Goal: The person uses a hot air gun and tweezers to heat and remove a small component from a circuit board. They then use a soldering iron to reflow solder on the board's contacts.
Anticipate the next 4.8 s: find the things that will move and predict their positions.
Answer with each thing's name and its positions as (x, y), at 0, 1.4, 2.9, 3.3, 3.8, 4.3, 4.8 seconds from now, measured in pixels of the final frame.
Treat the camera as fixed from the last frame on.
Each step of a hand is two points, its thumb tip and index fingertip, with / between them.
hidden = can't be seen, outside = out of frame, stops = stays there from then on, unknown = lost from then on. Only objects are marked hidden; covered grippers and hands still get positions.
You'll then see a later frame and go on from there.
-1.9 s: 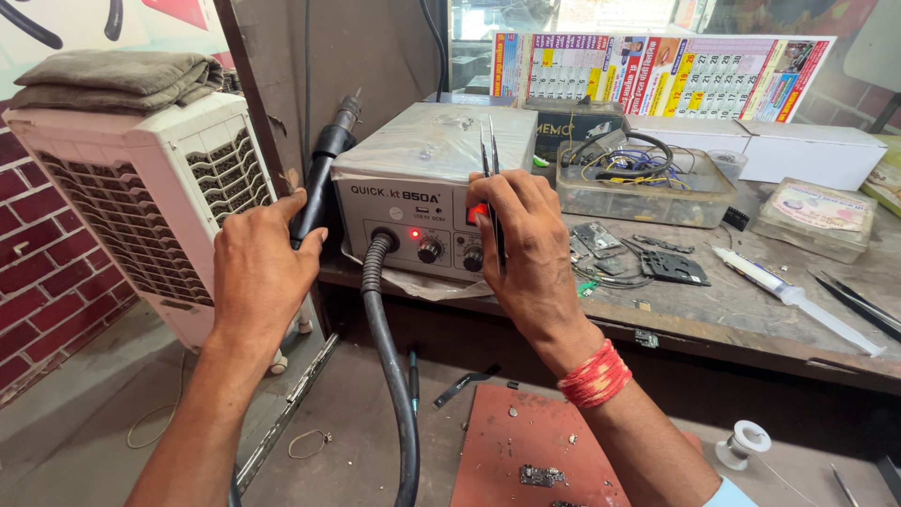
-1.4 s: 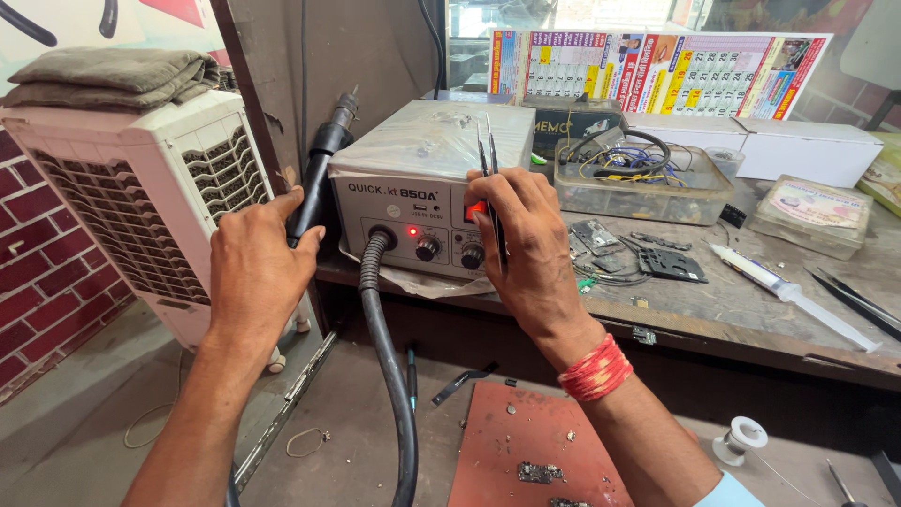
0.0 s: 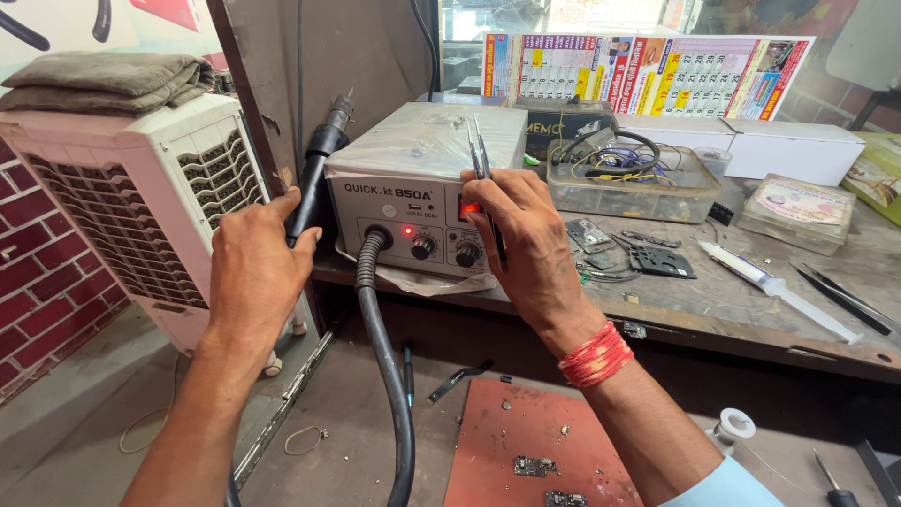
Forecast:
silver metal tweezers: (487, 194) (494, 193) (560, 251) (624, 306) (681, 349) (691, 362) (694, 358)
left hand: (319, 232)/(295, 190) (403, 305)/(389, 265) (555, 330)/(518, 267) (596, 366)/(578, 302) (645, 401)/(638, 349) (639, 386)/(645, 355) (639, 383)/(644, 345)
right hand: (474, 213)/(467, 192) (478, 214)/(476, 192) (536, 279)/(533, 248) (598, 327)/(596, 294) (654, 372)/(653, 335) (661, 383)/(663, 347) (658, 376)/(663, 338)

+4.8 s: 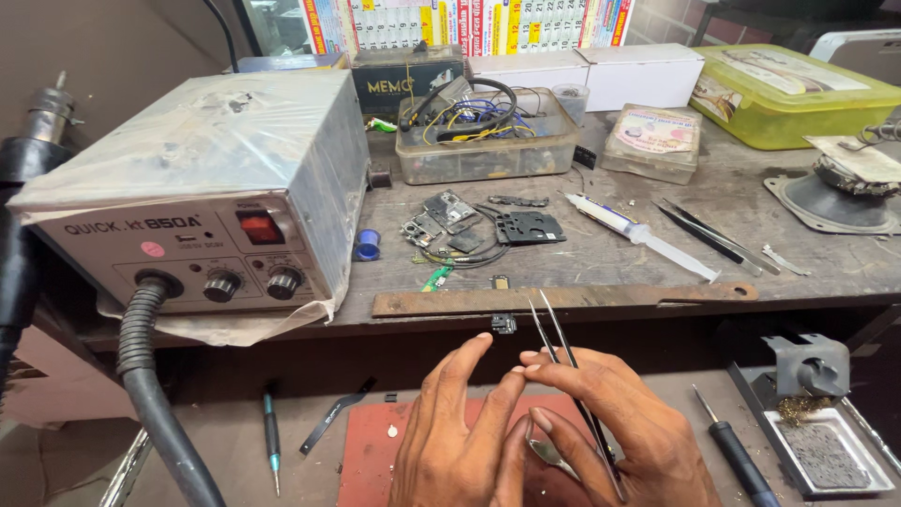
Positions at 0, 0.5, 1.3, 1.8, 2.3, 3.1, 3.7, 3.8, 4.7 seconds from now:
silver metal tweezers: (576, 387) (561, 383) (601, 351) (580, 311) (574, 311) (574, 312) (592, 339) (607, 364) (585, 405)
small black circuit board with gold square: (503, 308) (503, 308) (503, 308) (503, 308) (503, 323) (489, 365) (496, 392) (506, 400) (492, 400)
left hand: (521, 424)/(519, 375) (513, 417)/(509, 364) (496, 374)/(484, 328) (530, 363)/(493, 322) (527, 348)/(487, 331) (499, 404)/(467, 392) (479, 440)/(454, 394) (483, 446)/(460, 397) (463, 424)/(452, 362)
right hand: (539, 418)/(537, 369) (535, 423)/(527, 358) (565, 382)/(565, 321) (557, 333)/(554, 293) (550, 329)/(545, 295) (546, 333)/(544, 296) (564, 343)/(555, 312) (569, 371)/(559, 336) (530, 432)/(539, 384)

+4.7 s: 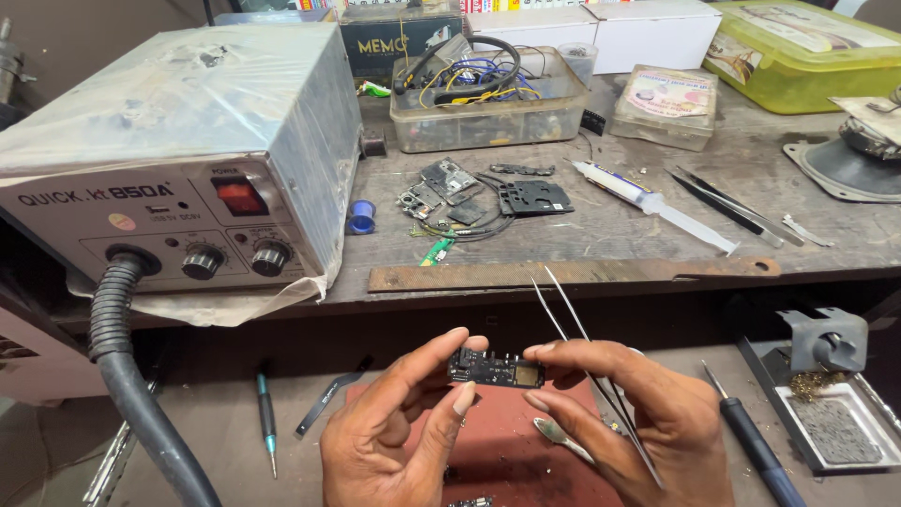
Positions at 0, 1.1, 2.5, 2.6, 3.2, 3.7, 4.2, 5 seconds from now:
silver metal tweezers: (597, 373) (585, 394) (590, 403) (593, 404) (604, 415) (658, 426) (674, 427) (660, 424)
small black circuit board with gold square: (497, 369) (501, 386) (484, 405) (485, 407) (489, 419) (480, 416) (495, 426) (518, 435)
left hand: (468, 395)/(455, 331) (475, 398)/(468, 344) (465, 409)/(478, 360) (462, 409)/(472, 360) (470, 421)/(481, 381) (494, 431)/(473, 380) (503, 442)/(483, 392) (519, 450)/(501, 407)
right hand: (538, 401)/(548, 352) (534, 419)/(544, 374) (575, 417)/(567, 377) (572, 425)/(572, 376) (591, 425)/(593, 370) (625, 411)/(607, 380) (663, 420)/(661, 390) (643, 431)/(629, 403)

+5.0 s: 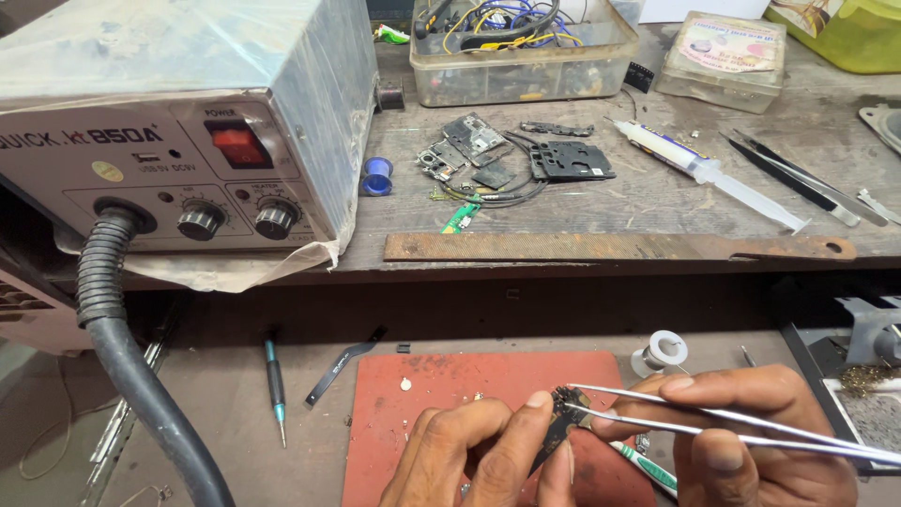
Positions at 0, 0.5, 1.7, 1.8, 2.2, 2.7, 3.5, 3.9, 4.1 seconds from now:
silver metal tweezers: (732, 427) (745, 411) (763, 405) (769, 403) (753, 429) (750, 430) (751, 436) (755, 436) (753, 444)
small black circuit board with gold square: (558, 425) (573, 422) (573, 432) (571, 431) (566, 426) (553, 434) (568, 418) (534, 442) (551, 439)
left hand: (556, 440)/(542, 395) (571, 439)/(562, 405) (581, 447)/(568, 399) (579, 448)/(565, 398) (569, 446)/(561, 396) (563, 452)/(552, 397) (559, 470)/(570, 419) (560, 486)/(571, 445) (559, 471)/(557, 424)
right hand: (713, 435)/(690, 398) (732, 407)/(699, 386) (748, 393)/(721, 381) (753, 399)/(728, 380) (733, 413)/(724, 394) (725, 421)/(720, 402) (722, 426)/(717, 401) (727, 422)/(714, 410) (727, 427)/(711, 419)

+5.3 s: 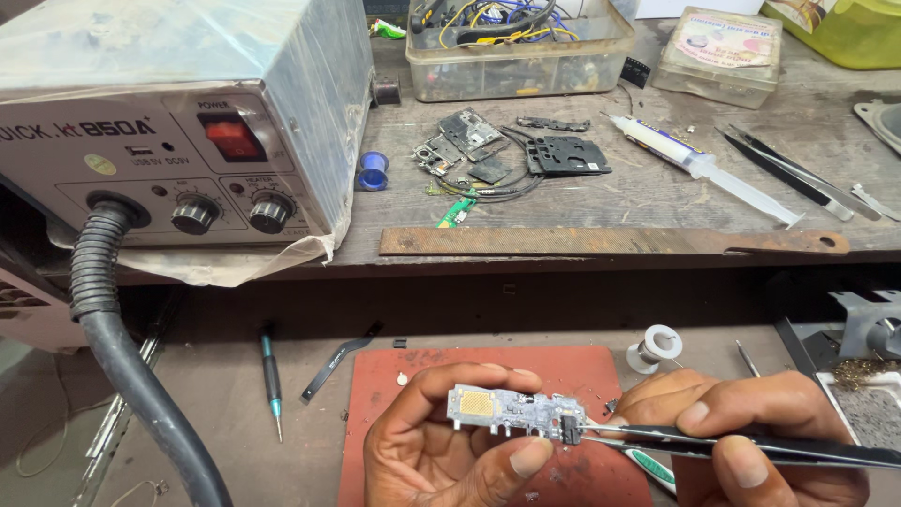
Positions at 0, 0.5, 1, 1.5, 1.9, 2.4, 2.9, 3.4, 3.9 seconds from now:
silver metal tweezers: (741, 445) (732, 435) (720, 435) (716, 438) (720, 437) (711, 425) (705, 423) (705, 430) (695, 423)
small black circuit board with gold square: (515, 413) (504, 413) (499, 410) (492, 409) (490, 411) (496, 417) (490, 411) (489, 416) (484, 407)
left hand: (533, 440)/(502, 375) (521, 438)/(496, 386) (516, 436)/(492, 385) (509, 434)/(484, 384) (509, 437)/(482, 386) (515, 438)/(486, 400) (505, 438)/(481, 386) (506, 441)/(482, 391) (503, 430)/(477, 384)
right hand: (725, 429)/(706, 411) (719, 443)/(701, 405) (691, 427)/(683, 397) (681, 423)/(674, 399) (681, 420)/(674, 401) (676, 412)/(663, 399) (678, 418)/(658, 402) (684, 424)/(669, 411) (662, 416)/(649, 403)

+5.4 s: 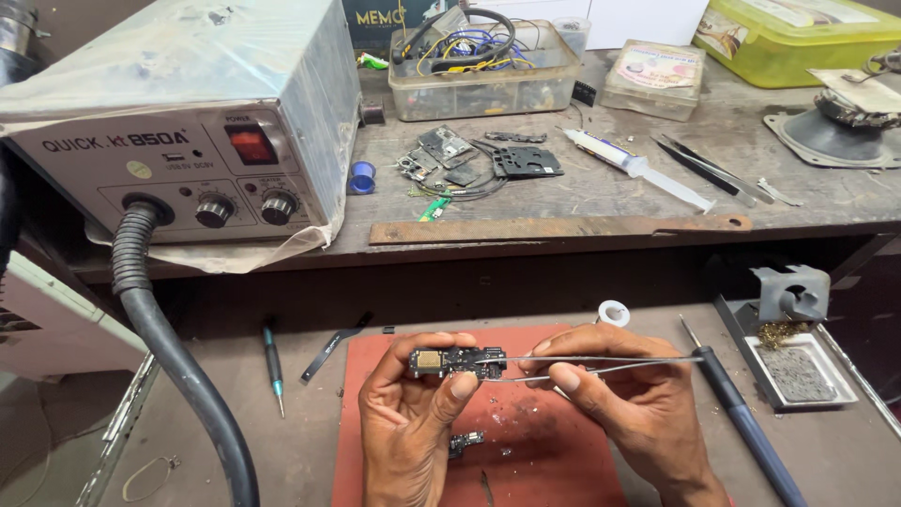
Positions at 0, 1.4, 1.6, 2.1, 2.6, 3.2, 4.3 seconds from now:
silver metal tweezers: (594, 363) (591, 361) (588, 356) (587, 353) (583, 352) (582, 353) (633, 400)
right hand: (559, 373)/(545, 357) (560, 365)/(548, 354) (559, 363)/(547, 353) (555, 360)/(545, 351) (549, 359)/(540, 353) (551, 359)/(541, 356) (594, 387)/(589, 394)

